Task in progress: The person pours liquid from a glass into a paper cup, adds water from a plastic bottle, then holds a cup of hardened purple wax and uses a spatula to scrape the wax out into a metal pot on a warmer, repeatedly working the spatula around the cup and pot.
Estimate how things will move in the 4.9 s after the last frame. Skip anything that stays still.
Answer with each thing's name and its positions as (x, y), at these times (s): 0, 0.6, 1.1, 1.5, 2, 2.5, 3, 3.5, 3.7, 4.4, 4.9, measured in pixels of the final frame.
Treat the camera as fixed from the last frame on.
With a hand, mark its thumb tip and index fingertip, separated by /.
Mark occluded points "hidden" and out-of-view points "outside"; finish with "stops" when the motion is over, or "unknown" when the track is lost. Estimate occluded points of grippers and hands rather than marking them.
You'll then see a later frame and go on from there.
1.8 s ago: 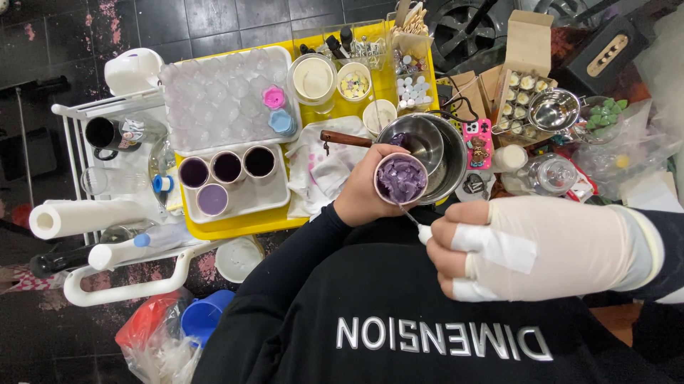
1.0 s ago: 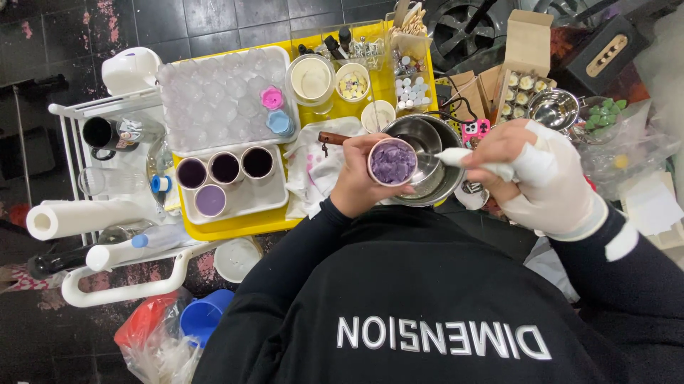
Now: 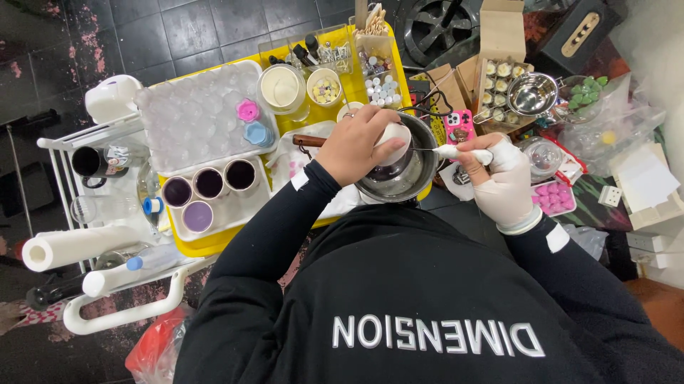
paper cup with hardened purple wax: (391, 142) (396, 147) (390, 146) (387, 140) (378, 135) (369, 133) (368, 134) (369, 132) (369, 130) (372, 134) (381, 143)
white-handled metal spatula: (444, 150) (438, 158) (431, 165) (437, 159) (436, 172) (414, 175) (419, 162) (419, 163) (420, 158) (418, 169) (420, 166)
left hand: (401, 144)/(396, 120) (406, 151)/(403, 130) (401, 145)/(396, 128) (391, 137)/(393, 115) (372, 117)/(379, 111) (361, 107)/(373, 111) (354, 108)/(370, 112) (353, 105)/(372, 112) (352, 102)/(371, 109) (354, 108)/(374, 112) (377, 124)/(386, 120)
right hand: (460, 154)/(463, 149) (450, 166)/(458, 158) (441, 175)/(448, 166) (449, 167)/(455, 164) (448, 185)/(451, 179) (425, 199)/(418, 197) (428, 182)/(423, 173) (436, 186)/(417, 178) (430, 182)/(417, 169) (429, 188)/(431, 173) (431, 187)/(424, 176)

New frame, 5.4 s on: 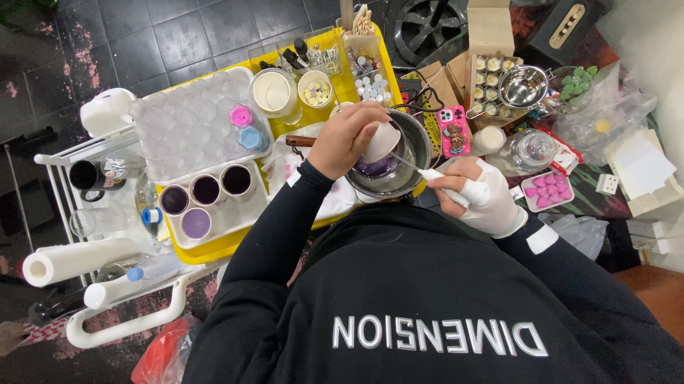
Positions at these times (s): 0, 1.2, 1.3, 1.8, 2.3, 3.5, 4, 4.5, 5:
paper cup with hardened purple wax: (379, 141) (364, 136) (363, 134) (361, 135) (360, 135) (361, 133) (363, 136) (362, 134) (356, 132)
white-handled metal spatula: (427, 174) (416, 175) (418, 174) (416, 174) (426, 156) (451, 148) (466, 139) (434, 136) (437, 139)
left hand: (376, 124)/(383, 119) (364, 133)/(362, 111) (363, 133)/(364, 109) (349, 120)/(360, 107) (347, 118)/(358, 107) (348, 115)/(357, 106) (351, 118)/(361, 108) (347, 117)/(359, 108) (338, 116)/(352, 106)
right hand: (439, 192)/(432, 183) (425, 193)/(419, 179) (426, 190)/(421, 178) (425, 190)/(419, 178) (444, 162)/(438, 154) (467, 130)/(467, 132) (486, 120)/(483, 122) (445, 143)/(444, 133) (456, 148)/(453, 139)

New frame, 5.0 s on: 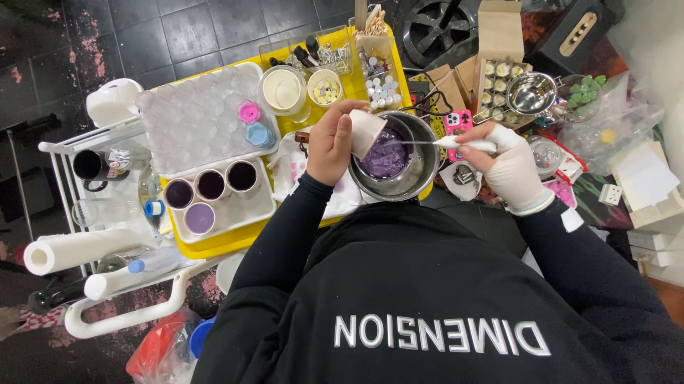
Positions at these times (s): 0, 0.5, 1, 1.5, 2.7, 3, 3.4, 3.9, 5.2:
paper cup with hardened purple wax: (364, 132) (367, 134) (369, 135) (361, 128) (371, 125) (370, 123) (383, 129) (379, 131) (359, 119)
white-handled metal spatula: (445, 142) (442, 146) (450, 142) (431, 167) (411, 168) (428, 153) (419, 153) (422, 151) (450, 133)
left hand: (348, 115)/(362, 106) (350, 117)/(364, 109) (353, 118)/(366, 111) (330, 101)/(356, 102) (355, 107)/(363, 101) (349, 106)/(362, 99) (372, 117)/(373, 104) (368, 117)/(371, 106) (323, 95)/(351, 102)
right hand: (463, 151)/(461, 143) (461, 147)/(459, 142) (469, 142)/(466, 135) (453, 179)/(451, 171) (424, 178)/(418, 171) (438, 160)/(438, 155) (426, 163)/(424, 157) (428, 158)/(429, 153) (476, 119)/(465, 117)

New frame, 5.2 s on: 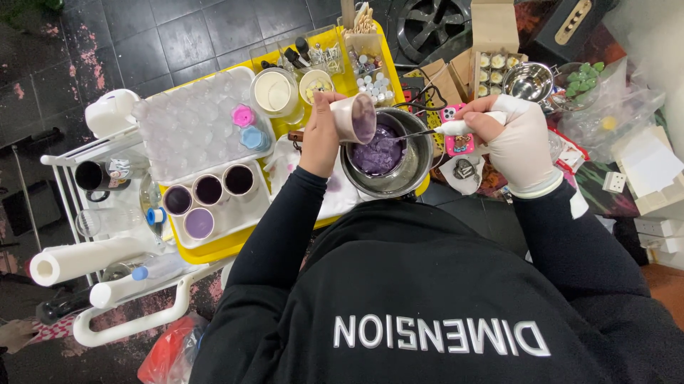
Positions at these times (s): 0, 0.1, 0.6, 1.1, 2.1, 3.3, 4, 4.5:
paper cup with hardened purple wax: (354, 118) (356, 119) (359, 123) (355, 122) (356, 131) (350, 147) (347, 147) (347, 142)
white-handled metal spatula: (445, 129) (443, 130) (438, 130) (448, 137) (399, 150) (396, 158) (401, 155) (394, 174)
left hand: (316, 96)/(345, 102) (320, 97)/(346, 101) (338, 103)/(348, 102) (318, 100)/(344, 92) (318, 115)/(348, 107) (325, 134)/(340, 122) (321, 139)/(337, 124) (317, 132)/(337, 113)
right hand: (470, 115)/(459, 113) (469, 115)/(459, 113) (466, 111)/(453, 113) (477, 146)/(473, 142) (408, 175)/(400, 157) (404, 172)/(405, 162) (419, 153)/(413, 152) (419, 206)/(395, 187)

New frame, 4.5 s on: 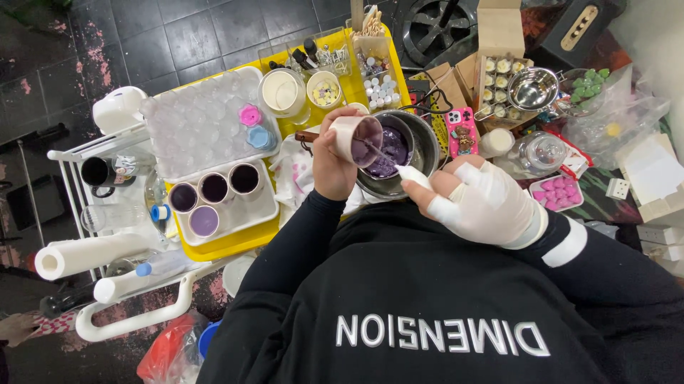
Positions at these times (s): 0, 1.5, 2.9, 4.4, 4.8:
white-handled metal spatula: (406, 172) (416, 153) (422, 158) (428, 157) (422, 150)
left hand: (329, 129)/(348, 110) (332, 118)/(358, 116) (331, 121)/(357, 107) (329, 120)/(353, 114) (335, 122)/(362, 123)
right hand: (430, 203)/(407, 184) (427, 169)/(426, 156) (442, 175)/(425, 164) (441, 178)/(432, 164) (449, 172)/(425, 159)

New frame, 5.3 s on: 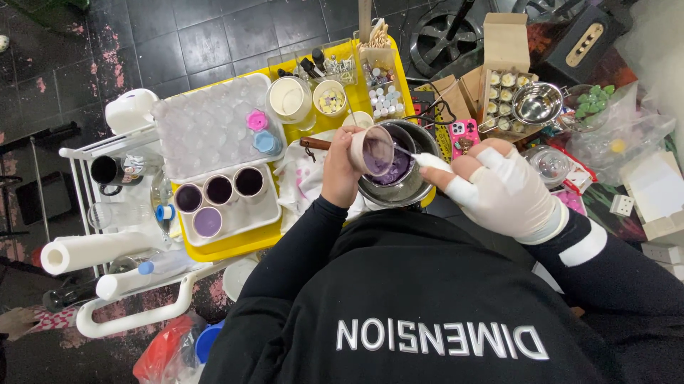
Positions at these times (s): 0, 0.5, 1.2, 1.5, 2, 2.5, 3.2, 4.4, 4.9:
paper cup with hardened purple wax: (372, 150) (373, 151) (369, 157) (370, 159) (365, 159) (366, 157) (351, 148) (366, 152) (379, 141)
white-handled metal spatula: (422, 159) (421, 156) (419, 153) (420, 149) (421, 148) (424, 155) (388, 163) (382, 201) (407, 177)
left hand: (344, 133)/(361, 131) (349, 133)/(367, 132) (343, 132)/(369, 142) (344, 134)/(366, 141) (340, 137)/(362, 143) (339, 136)/(362, 137) (317, 127)/(351, 119) (339, 127)/(353, 125) (370, 118)/(371, 115)
right hand: (448, 185)/(424, 170) (449, 173)/(418, 160) (449, 163)/(420, 159) (460, 160)/(422, 147) (455, 162)/(427, 147) (449, 168)/(427, 154) (393, 179)/(401, 167) (415, 231)/(395, 219) (421, 198)/(421, 190)

